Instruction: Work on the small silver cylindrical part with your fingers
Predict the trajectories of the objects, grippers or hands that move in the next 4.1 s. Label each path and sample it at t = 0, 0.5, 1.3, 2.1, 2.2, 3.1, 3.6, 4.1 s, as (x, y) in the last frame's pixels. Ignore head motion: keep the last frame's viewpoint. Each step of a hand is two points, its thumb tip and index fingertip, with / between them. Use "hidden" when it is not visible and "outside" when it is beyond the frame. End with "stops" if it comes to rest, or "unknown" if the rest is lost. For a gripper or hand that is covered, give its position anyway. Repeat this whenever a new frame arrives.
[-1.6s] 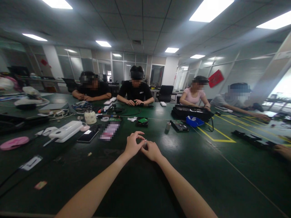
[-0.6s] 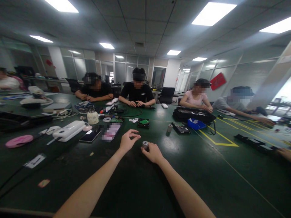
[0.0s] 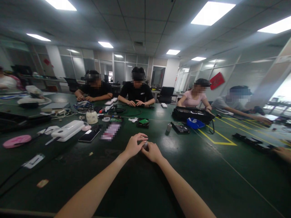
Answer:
left hand: (146, 142)/(148, 138) (147, 149)/(145, 137) (147, 150)/(147, 142) (148, 149)/(148, 143) (148, 150)/(148, 144) (147, 149)/(148, 143) (147, 150)/(147, 141) (148, 150)/(148, 144)
right hand: (142, 147)/(144, 147) (149, 145)/(144, 139) (153, 138)/(153, 138) (147, 139)/(145, 138) (146, 140)/(143, 139) (147, 138)/(146, 138) (155, 144)/(155, 142) (147, 140)/(145, 139)

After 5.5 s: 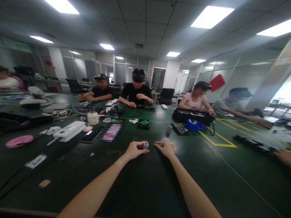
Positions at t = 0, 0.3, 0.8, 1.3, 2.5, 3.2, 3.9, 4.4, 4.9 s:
right hand: (155, 144)/(156, 143) (153, 139)/(152, 139) (147, 141)/(144, 142) (151, 136)/(150, 142) (152, 138)/(150, 138) (147, 141)/(144, 142) (146, 142)/(145, 140) (153, 143)/(153, 143) (151, 140)/(150, 139)

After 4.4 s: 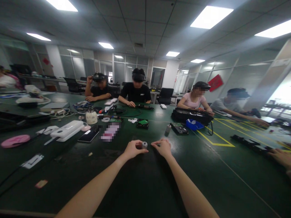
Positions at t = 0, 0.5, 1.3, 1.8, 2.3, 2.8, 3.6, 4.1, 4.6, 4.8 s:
right hand: (152, 143)/(152, 142) (150, 139)/(149, 139) (147, 138)/(147, 144) (151, 139)/(149, 146) (145, 141)/(143, 141) (154, 144)/(153, 143) (146, 141)/(144, 140) (150, 136)/(150, 145) (149, 136)/(147, 138) (144, 142)/(145, 141)

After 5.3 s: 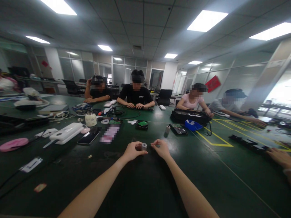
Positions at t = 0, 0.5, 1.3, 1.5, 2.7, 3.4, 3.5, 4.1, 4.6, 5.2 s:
right hand: (152, 144)/(154, 145) (150, 141)/(153, 144) (146, 142)/(147, 140) (145, 141)/(145, 141) (145, 143)/(145, 142) (144, 143)/(144, 143) (146, 141)/(146, 141) (152, 147)/(151, 143) (144, 144)/(142, 142) (145, 144)/(144, 139)

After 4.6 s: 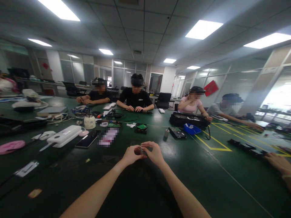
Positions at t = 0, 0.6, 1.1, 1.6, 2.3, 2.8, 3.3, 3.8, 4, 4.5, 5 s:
right hand: (143, 148)/(141, 145) (144, 147)/(143, 143) (151, 145)/(151, 144) (152, 150)/(151, 147) (144, 147)/(143, 145) (144, 146)/(144, 140) (145, 145)/(146, 140) (151, 144)/(150, 143) (150, 150)/(150, 146) (149, 146)/(148, 142) (143, 148)/(142, 145)

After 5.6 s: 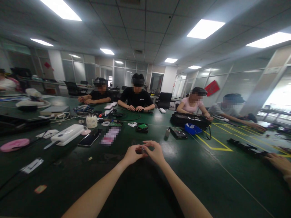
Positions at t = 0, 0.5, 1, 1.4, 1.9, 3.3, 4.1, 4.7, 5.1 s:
left hand: (147, 156)/(146, 149) (148, 156)/(146, 148) (147, 156)/(146, 149) (147, 156)/(145, 149) (147, 156)/(146, 149) (145, 147)/(146, 146) (136, 147)/(135, 146) (141, 142)/(140, 141) (143, 144)/(143, 143)
right hand: (145, 146)/(144, 142) (150, 149)/(150, 147) (145, 145)/(145, 143) (144, 146)/(143, 145) (145, 145)/(144, 144) (141, 155)/(143, 153) (141, 155)/(146, 153) stops

